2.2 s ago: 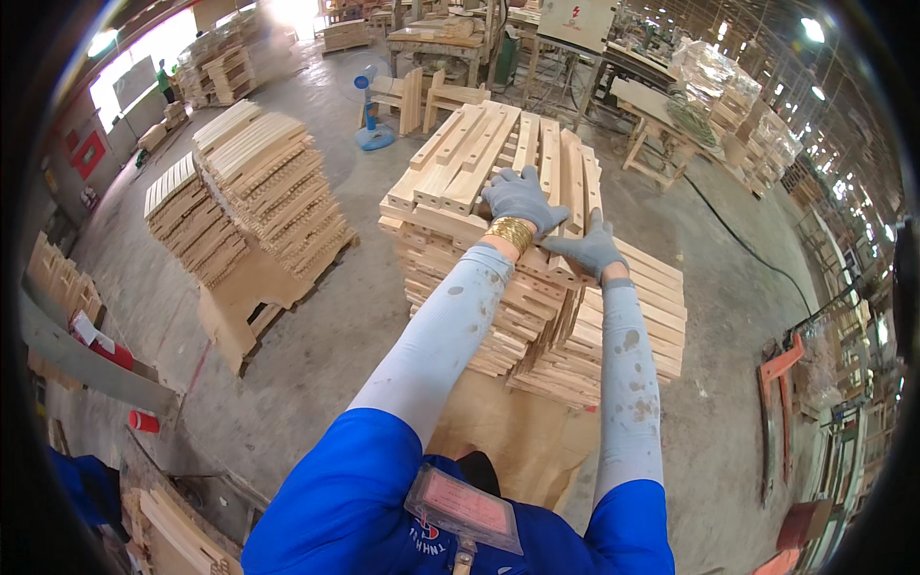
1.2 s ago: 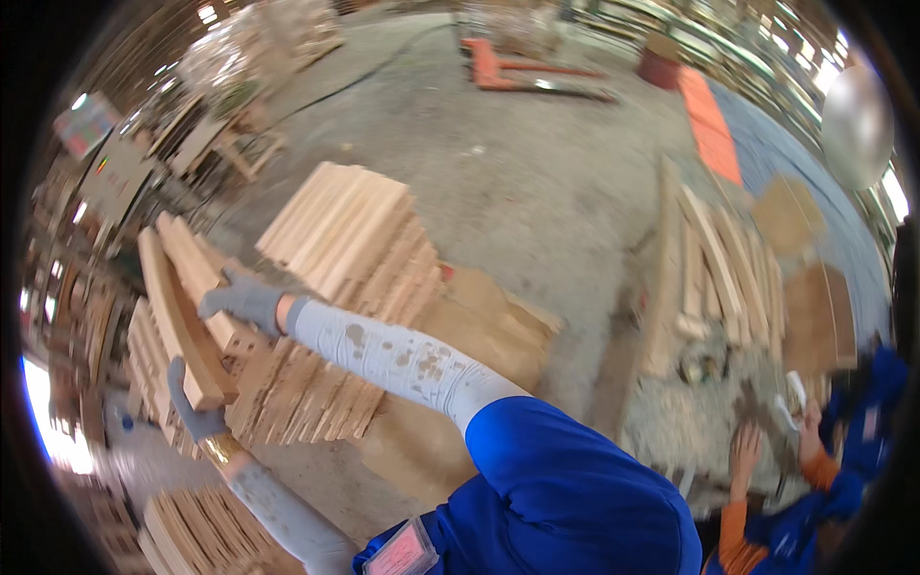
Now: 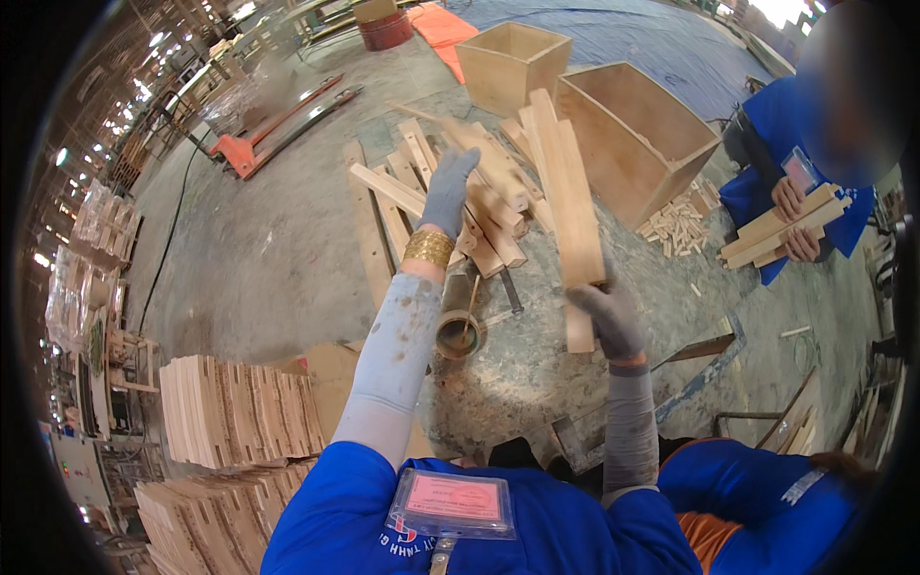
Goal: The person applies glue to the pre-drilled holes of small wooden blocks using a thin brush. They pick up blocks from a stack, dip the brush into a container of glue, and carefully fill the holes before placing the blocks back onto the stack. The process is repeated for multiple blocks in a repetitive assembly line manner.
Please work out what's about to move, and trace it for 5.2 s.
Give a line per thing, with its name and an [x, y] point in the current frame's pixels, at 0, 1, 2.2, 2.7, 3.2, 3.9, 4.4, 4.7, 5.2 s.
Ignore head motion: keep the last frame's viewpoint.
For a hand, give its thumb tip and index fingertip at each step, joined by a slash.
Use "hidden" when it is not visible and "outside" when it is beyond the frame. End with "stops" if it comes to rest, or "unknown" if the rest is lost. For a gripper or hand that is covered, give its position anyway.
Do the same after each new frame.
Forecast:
pair of curved drilled wooden pieces: [566, 216] [529, 345] [361, 435] [358, 417] [348, 418] [385, 392] [383, 398] stops
curved drilled wooden piece: [482, 165] [425, 181] stops
thin wooden glue stick: [471, 305] [471, 305] [474, 304] [484, 325] [495, 334] [415, 299] [368, 300] [354, 294] [504, 249]
left hand: [466, 156]/[460, 151] [514, 357]/[526, 323] [409, 463]/[341, 391] [414, 438]/[336, 381] [393, 433]/[321, 377] [426, 419]/[362, 360] [422, 424]/[360, 366] [426, 426]/[364, 369] [418, 421]/[354, 374]
right hand: [566, 290]/[580, 236] [530, 396]/[556, 357] [476, 309]/[491, 297] [468, 334]/[474, 336] [511, 338]/[505, 341] [274, 403]/[302, 383] [262, 409]/[293, 394] [259, 415]/[288, 397] [419, 293]/[437, 290]

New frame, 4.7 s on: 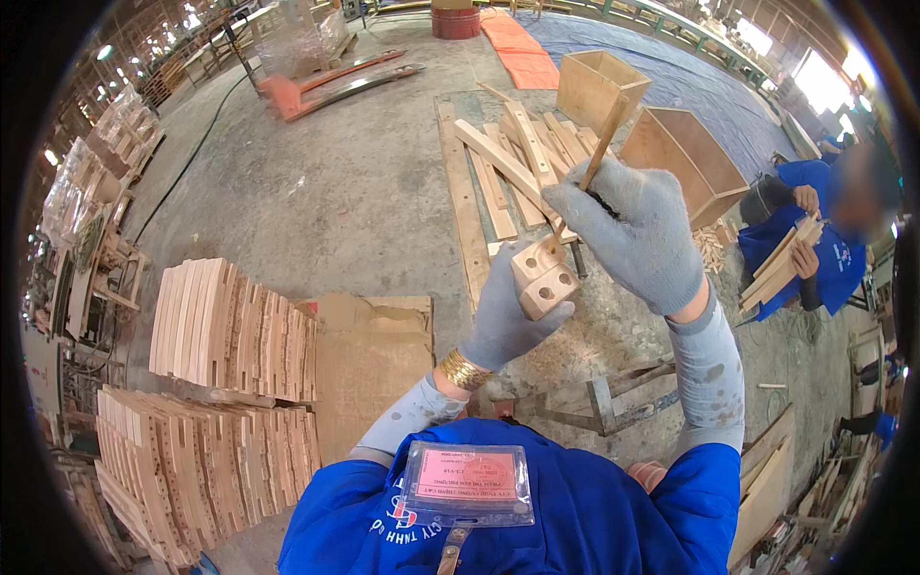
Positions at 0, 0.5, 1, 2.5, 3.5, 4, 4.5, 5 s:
pair of curved drilled wooden pieces: [543, 279] [537, 280] [504, 285] [535, 266] [537, 264] [530, 262] [532, 260] [518, 257]
thin wooden glue stick: [591, 172] [651, 197] [556, 267] [598, 164] [628, 157] [597, 172] [597, 171] [601, 223]
left hand: [571, 309]/[539, 246] [563, 306]/[529, 248] [541, 315]/[500, 257] [560, 295]/[526, 233] [560, 294]/[528, 233] [559, 293]/[521, 234] [561, 290]/[525, 232] [553, 290]/[509, 231]
right hand: [558, 200]/[578, 199] [633, 187]/[628, 196] [546, 267]/[556, 279] [560, 173]/[566, 176] [609, 148]/[607, 170] [571, 199]/[572, 190] [581, 218]/[565, 193] [592, 219]/[593, 226]

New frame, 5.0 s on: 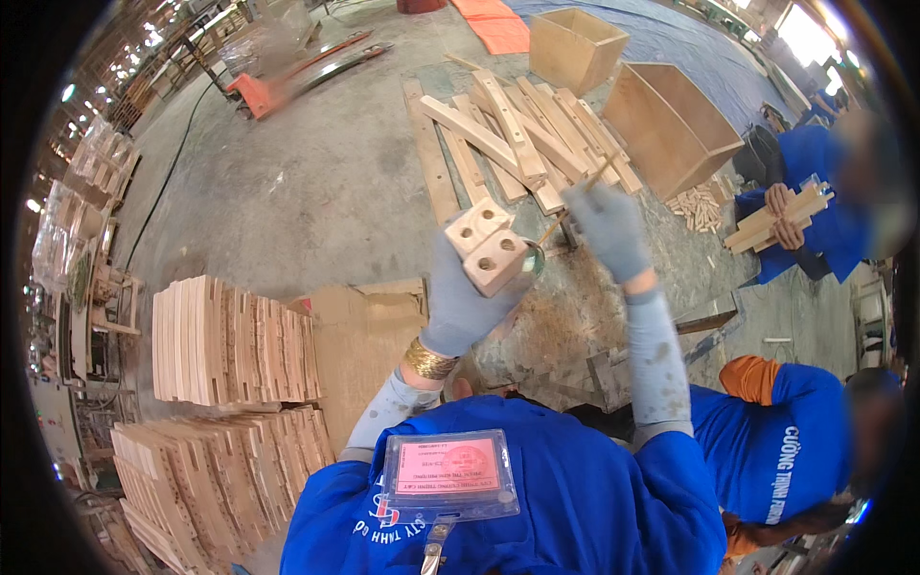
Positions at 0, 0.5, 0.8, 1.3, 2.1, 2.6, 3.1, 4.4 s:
pair of curved drilled wooden pieces: [487, 247] [460, 253] [462, 252] [494, 246] [519, 251] [499, 254] [447, 243] [407, 305]
thin wooden glue stick: [579, 198] [541, 241] [549, 250] [649, 174] [574, 195] [679, 246] [549, 300] [553, 289]
left hand: [530, 279]/[474, 219] [506, 279]/[447, 224] [509, 279]/[449, 223] [536, 276]/[483, 217] [540, 287]/[499, 225] [527, 287]/[482, 232] [366, 227]/[402, 169] [349, 290]/[381, 255]
right hand: [569, 193]/[572, 200] [527, 243]/[537, 254] [539, 247]/[541, 258] [646, 150]/[626, 159] [519, 226]/[528, 214] [671, 244]/[657, 222] [504, 353]/[542, 286] [551, 288]/[546, 285]

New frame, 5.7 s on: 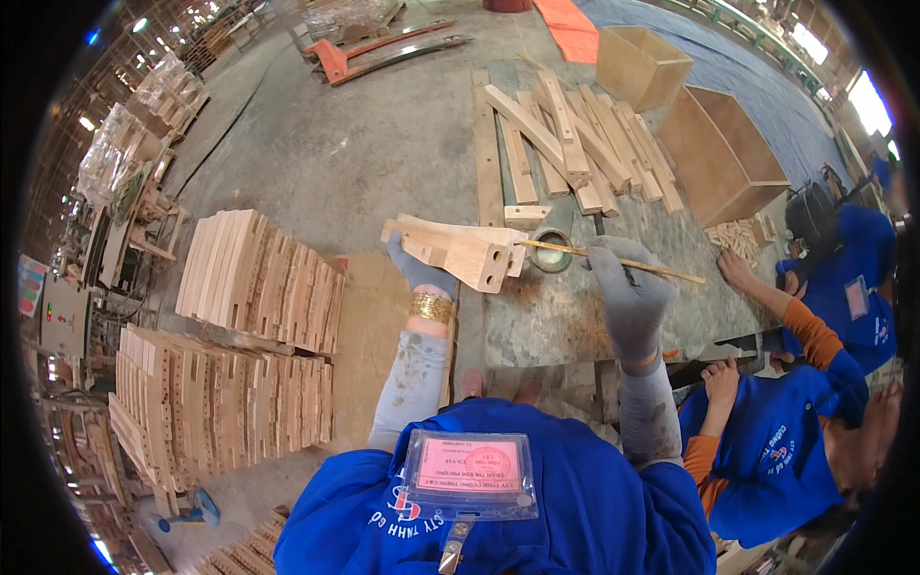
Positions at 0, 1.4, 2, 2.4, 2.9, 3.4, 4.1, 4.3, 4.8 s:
thin wooden glue stick: [611, 260] [585, 280] [588, 252] [577, 266] [596, 258] [603, 275] [622, 264] [621, 266] [597, 266]
left hand: [391, 230]/[417, 211] [390, 229]/[413, 214] [383, 228]/[407, 213] [378, 231]/[398, 218] [385, 230]/[410, 216] [404, 228]/[431, 217] stops
right hand: [596, 256]/[595, 251] [560, 278]/[555, 271] [582, 248]/[582, 260] [569, 264]/[570, 270] [605, 261]/[590, 257] [579, 273]/[575, 271] [621, 260]/[598, 269] [619, 259]/[603, 258] [568, 273]/[559, 254]

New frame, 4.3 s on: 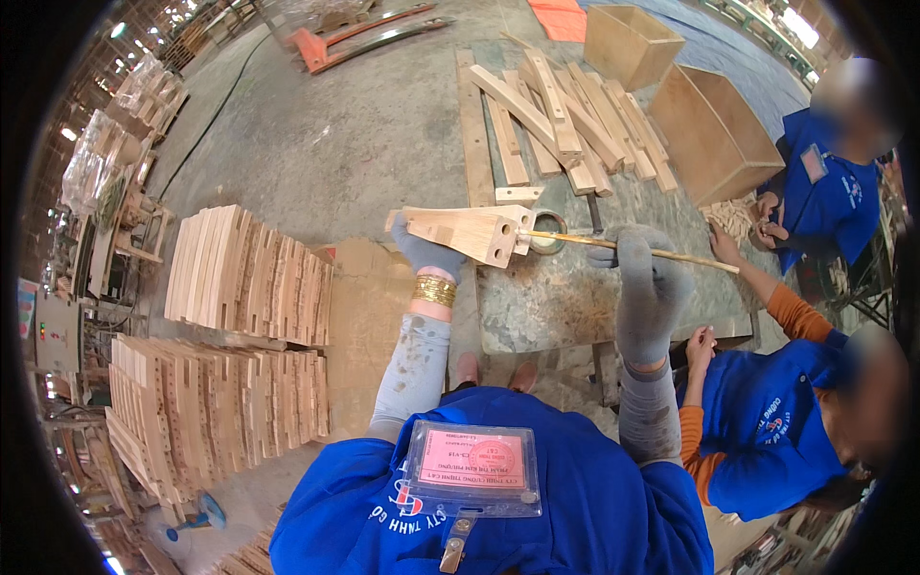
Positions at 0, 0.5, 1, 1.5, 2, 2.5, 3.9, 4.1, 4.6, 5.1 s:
pair of curved drilled wooden pieces: [467, 233] [470, 231] [465, 230] [449, 235] [437, 239] [444, 233] [453, 229] [459, 228] [456, 227] [456, 220]
thin wooden glue stick: [628, 250] [607, 250] [591, 276] [593, 238] [576, 248] [587, 242] [612, 259] [611, 254] [618, 252] [580, 278]
left hand: [401, 212]/[429, 200] [400, 211]/[428, 198] [397, 208]/[424, 195] [387, 214]/[410, 203] [372, 223]/[395, 208] [381, 217]/[406, 203] [385, 212]/[413, 197] [391, 210]/[420, 197] [389, 207]/[418, 194] [391, 200]/[422, 187]
right hand: [627, 243]/[610, 242] [576, 258]/[567, 238] [570, 273]/[568, 262] [585, 239]/[585, 241] [566, 244]/[564, 244] [591, 248]/[584, 239] [594, 260]/[589, 248] [585, 253]/[584, 246] [601, 247]/[594, 241] [556, 272]/[555, 264]

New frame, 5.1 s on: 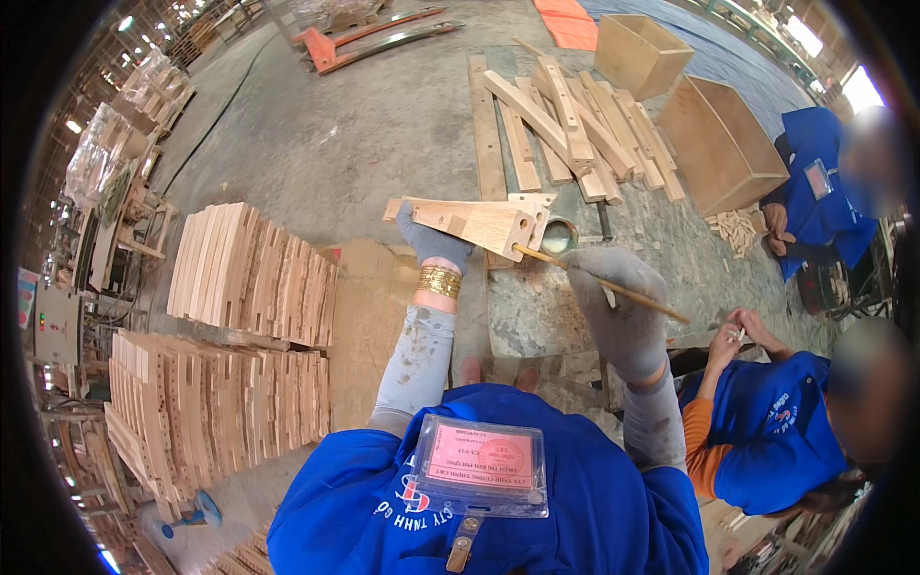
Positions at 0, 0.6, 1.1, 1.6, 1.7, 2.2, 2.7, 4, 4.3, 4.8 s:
pair of curved drilled wooden pieces: [471, 224] [499, 211] [592, 211] [682, 265] [675, 259] [680, 274] stops
curved drilled wooden piece: [565, 109] [565, 109] [565, 109] [565, 109] [565, 109] [569, 102] [497, 47] [547, 245] [529, 250] [524, 263]
curved drilled wooden piece: [529, 114] [529, 114] [529, 114] [529, 114] [529, 114] [529, 114] [547, 123] [574, 241] [546, 242] [536, 253]
thin wooden glue stick: [601, 282] [626, 300] [744, 314] [689, 304] [674, 303] [635, 244] [594, 176] [632, 222] [645, 216] [581, 245]
left hand: [407, 202]/[437, 191] [429, 178]/[456, 168] [565, 162]/[591, 175] [677, 251]/[676, 261] [669, 256]/[661, 262] [570, 149]/[593, 140] [510, 54]/[493, 37] [578, 254]/[543, 190] [569, 278]/[528, 211] [566, 284]/[533, 222]
right hand: [577, 276]/[577, 268] [614, 300]/[614, 294] [726, 314]/[730, 300] [663, 309]/[686, 288] [662, 309]/[680, 289] [628, 229]/[632, 218] [579, 173]/[591, 156] [607, 220]/[608, 195] [641, 221]/[629, 197] [575, 243]/[575, 245]

